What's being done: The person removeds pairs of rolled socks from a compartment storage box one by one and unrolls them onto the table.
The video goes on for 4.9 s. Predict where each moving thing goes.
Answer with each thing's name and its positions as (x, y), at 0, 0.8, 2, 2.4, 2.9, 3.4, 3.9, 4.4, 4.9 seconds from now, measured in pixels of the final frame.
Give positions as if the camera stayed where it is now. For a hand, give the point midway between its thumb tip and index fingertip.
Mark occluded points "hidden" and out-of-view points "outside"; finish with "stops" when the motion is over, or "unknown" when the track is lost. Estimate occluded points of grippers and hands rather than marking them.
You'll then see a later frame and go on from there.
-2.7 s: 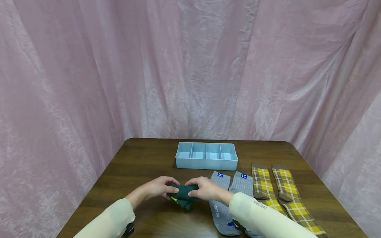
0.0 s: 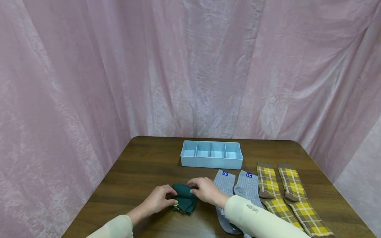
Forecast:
left hand: (176, 198) (176, 204) (177, 204) (177, 206) (176, 206) (176, 207) (176, 207) (175, 207) (171, 208)
right hand: (187, 187) (188, 183) (191, 179) (190, 177) (191, 175) (193, 172) (190, 175) (191, 174) (193, 178)

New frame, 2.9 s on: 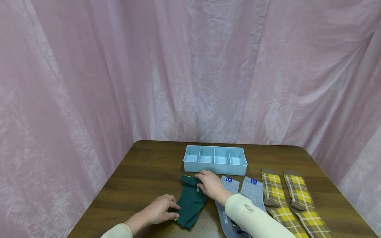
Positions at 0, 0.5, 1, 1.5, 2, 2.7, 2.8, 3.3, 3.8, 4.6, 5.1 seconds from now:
dark green sock with yellow marks: (192, 201) (192, 200) (192, 200) (192, 200) (188, 201) (180, 203) (180, 203) (177, 201) (174, 198) (176, 200) (179, 200)
dark green sock with yellow marks: (195, 205) (195, 204) (195, 204) (195, 205) (191, 205) (182, 208) (181, 208) (178, 206) stops
left hand: (179, 212) (178, 213) (178, 213) (178, 214) (173, 214) (162, 205) (163, 206) (160, 205) (154, 196) (161, 193) (166, 188)
right hand: (194, 180) (196, 178) (193, 180) (194, 180) (196, 183) (198, 187) (196, 185) (197, 189) (196, 198) (192, 207) (193, 212)

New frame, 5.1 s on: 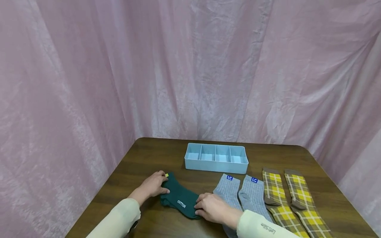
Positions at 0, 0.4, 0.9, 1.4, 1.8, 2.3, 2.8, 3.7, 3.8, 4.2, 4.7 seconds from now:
dark green sock with yellow marks: (179, 197) (182, 197) (185, 201) (188, 201) (191, 201) (198, 201) stops
dark green sock with yellow marks: (177, 200) (181, 200) (185, 203) (188, 204) (191, 203) (198, 203) (199, 203) hidden hidden hidden hidden
left hand: (167, 185) (172, 183) (177, 188) (183, 189) (188, 188) (196, 187) (192, 186) (188, 186) (188, 186) (190, 186) (190, 183)
right hand: (193, 209) (192, 213) (191, 213) (192, 219) (193, 220) (196, 221) (198, 220) (206, 201) stops

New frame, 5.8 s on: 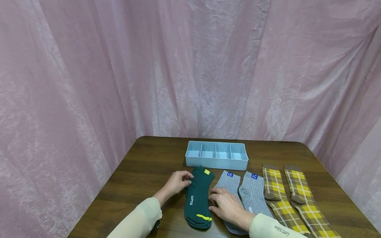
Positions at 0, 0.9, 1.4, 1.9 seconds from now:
dark green sock with yellow marks: (198, 196) (190, 193) (185, 192) hidden
left hand: (190, 179) (179, 176) (173, 176) unknown

